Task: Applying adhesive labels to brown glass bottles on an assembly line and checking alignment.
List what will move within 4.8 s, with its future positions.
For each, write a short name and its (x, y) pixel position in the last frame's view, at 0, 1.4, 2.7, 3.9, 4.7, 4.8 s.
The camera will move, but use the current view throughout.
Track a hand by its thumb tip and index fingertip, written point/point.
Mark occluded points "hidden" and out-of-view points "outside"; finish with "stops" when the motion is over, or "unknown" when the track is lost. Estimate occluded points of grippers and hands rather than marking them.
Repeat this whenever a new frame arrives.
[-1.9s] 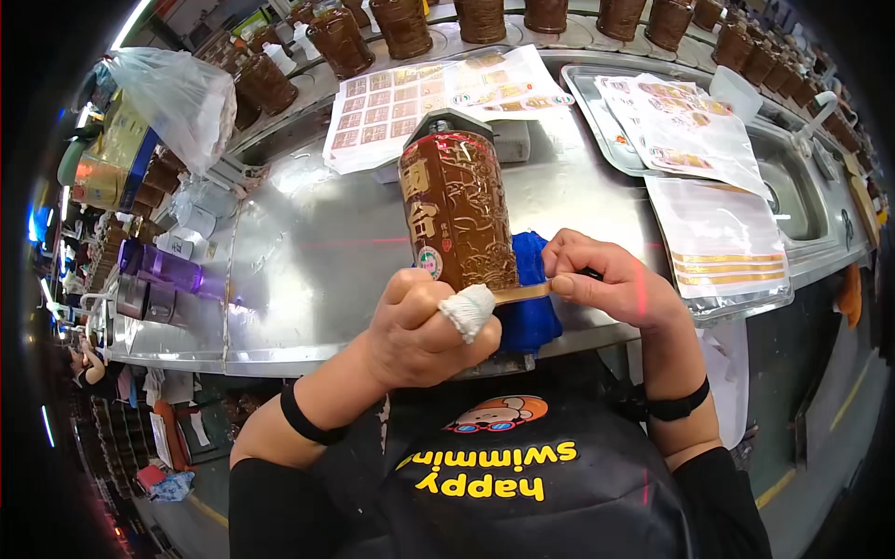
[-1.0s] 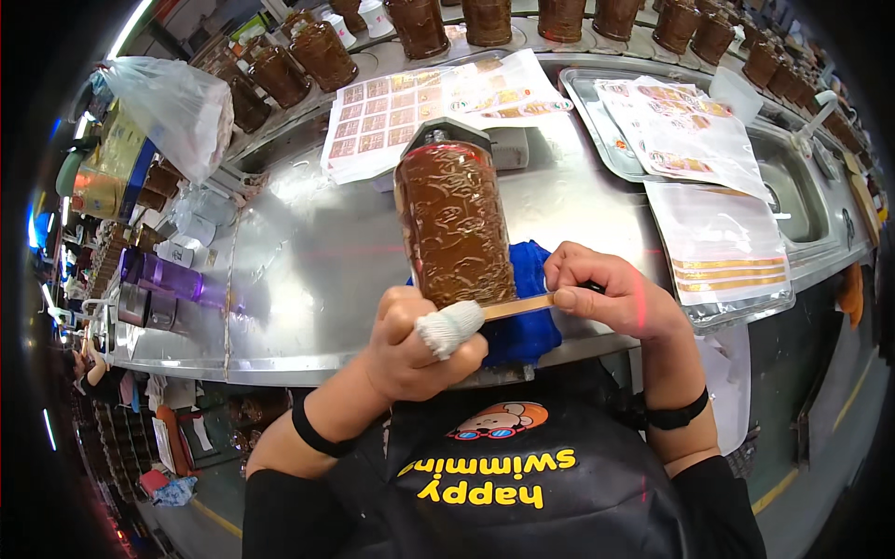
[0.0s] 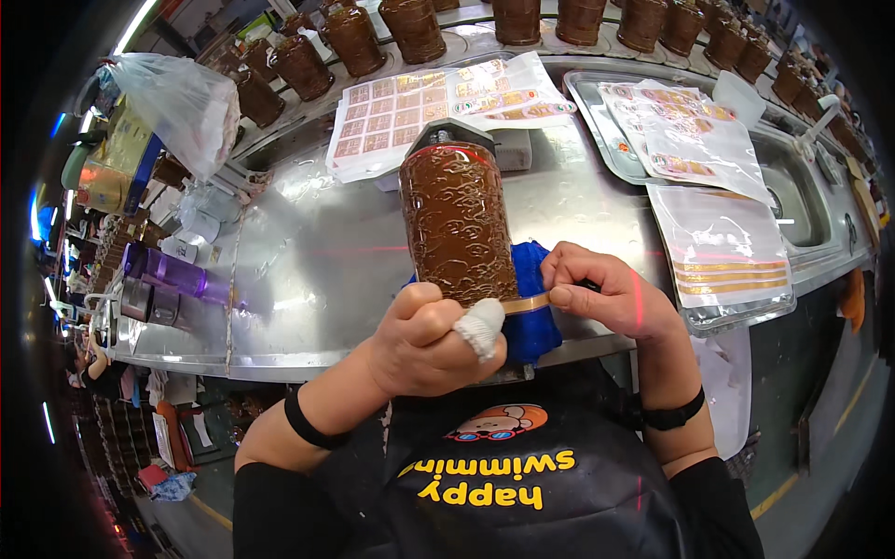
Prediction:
gold label strip: (523, 305) (507, 306) (505, 305) (500, 307) stops
left hand: (469, 338)/(485, 346) (463, 343)/(476, 345) (481, 337)/(492, 342) (468, 344)/(475, 345) (466, 332)/(473, 300) (466, 333)/(476, 303)

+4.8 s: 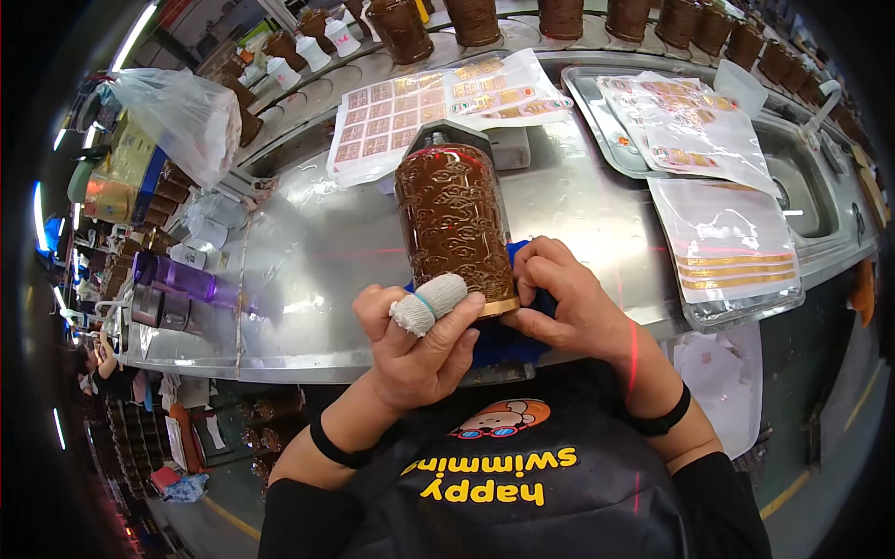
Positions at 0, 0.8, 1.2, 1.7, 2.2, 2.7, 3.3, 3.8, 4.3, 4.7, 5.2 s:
gold label strip: (498, 307) (494, 309) (487, 310) (490, 308) (481, 310) (480, 308) (490, 309) (466, 313) (482, 308) stops
dark green scraper: hidden hidden hidden hidden (609, 277) (556, 329) (551, 322) (519, 295) (540, 299) (556, 303) (572, 298)
left hand: (467, 332)/(474, 302) (457, 340)/(468, 312) (447, 343)/(446, 308) (450, 341)/(461, 311) (461, 328)/(451, 284) (466, 310)/(447, 255) (479, 330)/(474, 292) (459, 331)/(440, 286) (461, 342)/(454, 303) (457, 343)/(451, 307) (476, 307)/(457, 255)
right hand: (514, 319)/(534, 300) (514, 320)/(533, 302) (516, 320)/(533, 301) (519, 318)/(539, 302) (594, 274)/(598, 212) (549, 319)/(537, 297) (543, 312)/(528, 286) (493, 333)/(504, 307) (511, 307)/(522, 300) (515, 306)/(526, 299) (535, 317)/(545, 302)

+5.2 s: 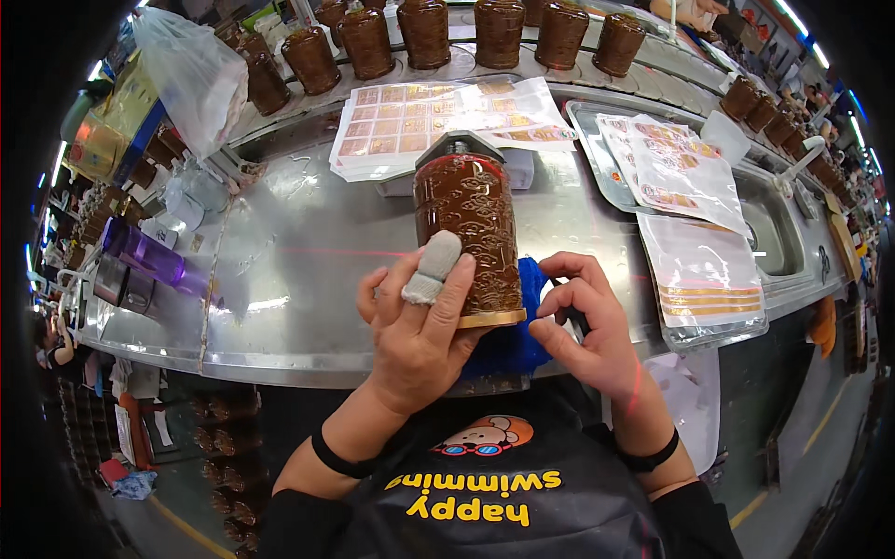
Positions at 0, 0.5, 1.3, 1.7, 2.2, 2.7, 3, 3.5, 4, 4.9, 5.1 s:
gold label strip: (491, 319) (486, 322) (477, 322) (500, 320) (477, 319) (469, 322) (471, 321) (469, 319) (486, 317) (465, 319) (487, 315)
dark green scraper: (572, 314) (552, 327) hidden hidden (526, 314) (524, 316) (530, 316) (533, 317) (544, 316) (534, 319) (548, 314)
left hand: (479, 317)/(472, 263) (483, 318)/(459, 248) (478, 359)/(497, 358) (467, 357)/(489, 360) (436, 359)/(457, 353) (473, 320)/(443, 258) (477, 317)/(450, 254) (471, 317)/(437, 247) (472, 311)/(456, 241) (460, 310)/(434, 248) (475, 309)/(456, 239)
right hand: (536, 330)/(546, 316) (515, 337)/(532, 321) (511, 337)/(528, 325) (519, 334)/(528, 315) (520, 296)/(523, 272) (519, 300)/(521, 276) (527, 296)/(528, 275) (527, 298)/(529, 277) (533, 302)/(533, 281) (530, 304)/(529, 285) (539, 302)/(539, 284)

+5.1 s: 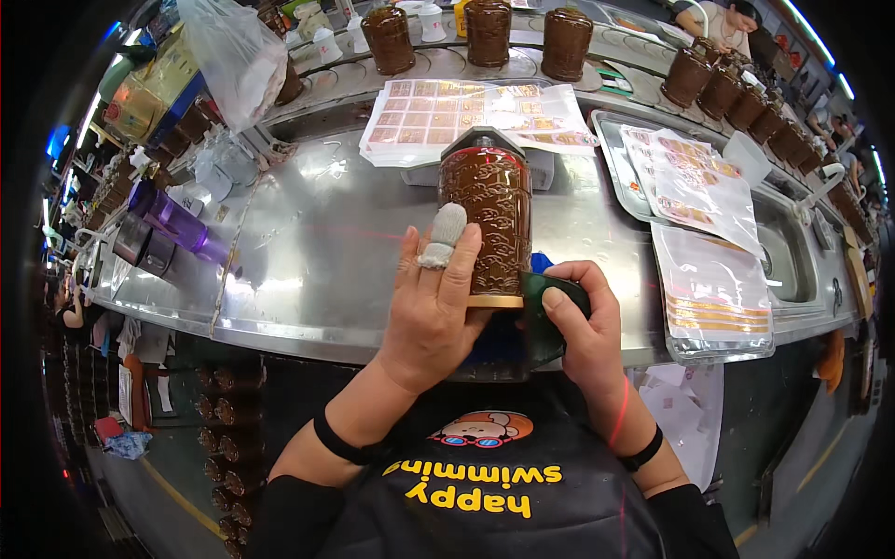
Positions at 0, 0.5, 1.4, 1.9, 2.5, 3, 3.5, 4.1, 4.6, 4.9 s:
gold label strip: (492, 302) (472, 305) (502, 302) (459, 298) (459, 298) (476, 309) (468, 298) stops
dark green scraper: (552, 310) (541, 318) hidden hidden (569, 93) hidden hidden (554, 210) stops
square gold character label: hidden hidden hidden (551, 98) (513, 118) (501, 210) (496, 220) (494, 226) stops
left hand: (483, 299)/(470, 229) (472, 298)/(438, 237) (484, 347)/(492, 311) (428, 319)/(423, 282) (424, 258)/(420, 219) (482, 327)/(440, 236) (472, 228)/(445, 179) (472, 212)/(449, 176) (477, 223)/(448, 178) (473, 221)/(445, 175)
right hand: (544, 297)/(546, 280) (539, 304)/(539, 286) (613, 134)/(606, 134) (542, 99)/(550, 92) (523, 107)/(537, 107) (517, 208)/(528, 199) (511, 217)/(525, 210) (511, 215)/(530, 210) (511, 224)/(532, 212) (509, 230)/(530, 213)

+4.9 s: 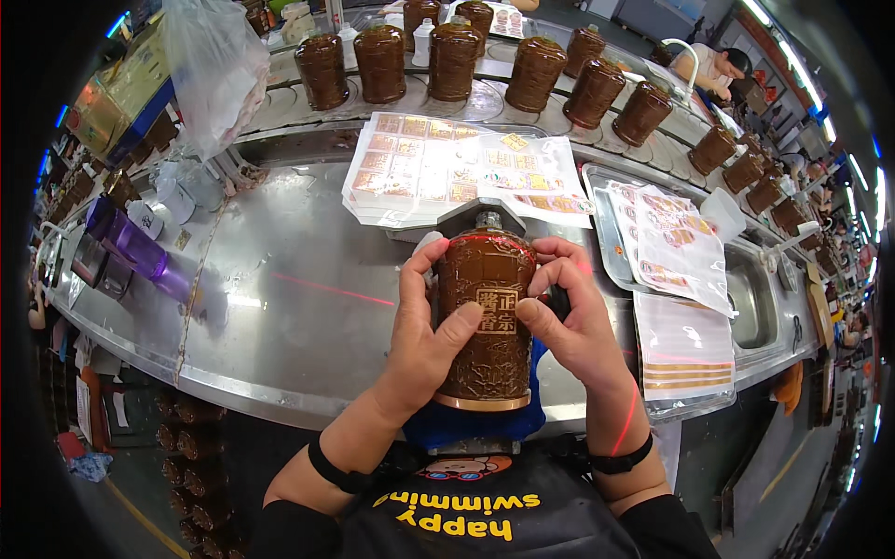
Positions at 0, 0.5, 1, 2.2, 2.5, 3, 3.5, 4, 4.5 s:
gold label strip: (482, 404) (484, 404) (486, 403) (485, 403) (485, 403) (485, 405) (480, 404) (489, 406) (502, 414)
dark green scraper: (557, 300) (556, 302) (556, 301) (554, 302) (552, 303) (592, 278) (563, 241) (563, 337) (596, 343)
left hand: (480, 308)/(445, 242) (483, 314)/(445, 245) (479, 309)/(446, 244) (463, 301)/(444, 243) (478, 308)/(446, 243) (477, 313)/(441, 245) (468, 319)/(434, 250) (475, 374)/(471, 278) (498, 386)/(520, 323)
right hand: (512, 313)/(534, 294) (513, 314)/(536, 296) (511, 315)/(535, 294) (507, 316)/(536, 292) (500, 325)/(536, 293) (545, 286)/(558, 252) (539, 280)/(540, 263) (541, 349)/(544, 329) (584, 342)/(593, 329)

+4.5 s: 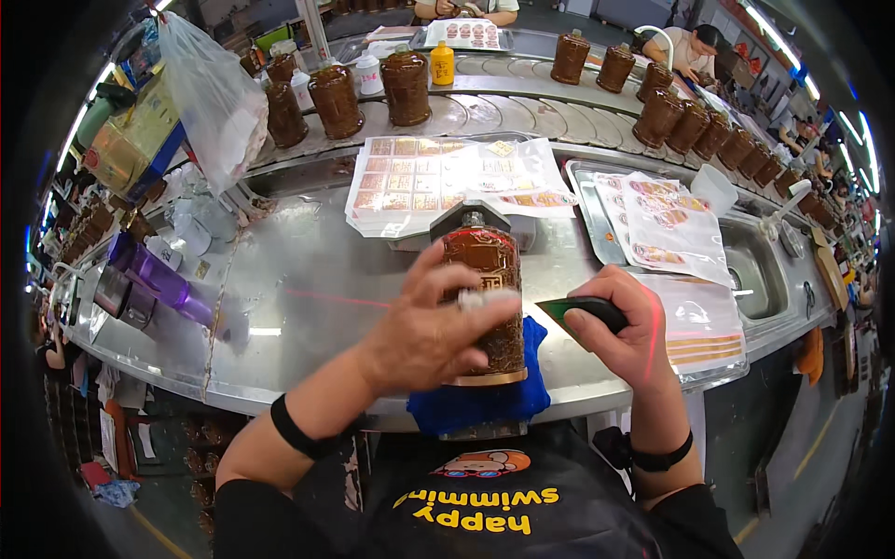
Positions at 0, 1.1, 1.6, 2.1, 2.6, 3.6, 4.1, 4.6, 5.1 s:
brown embossed glass bottle: (482, 303) (459, 351) (260, 516) outside outside hidden hidden hidden hidden
brown embossed glass bottle: (406, 88) (537, 83) (548, 80) (562, 76) (583, 72) (482, 316) (475, 315) (479, 308) (475, 306)
left hand: (492, 362)/(508, 304) (465, 288)/(447, 275) (251, 513)/(236, 514) outside outside (495, 408)/(459, 320) (481, 396)/(437, 319) (472, 384)/(426, 307) (470, 377)/(430, 310)
right hand: (569, 314)/(576, 300) (525, 46)/(533, 43) unknown

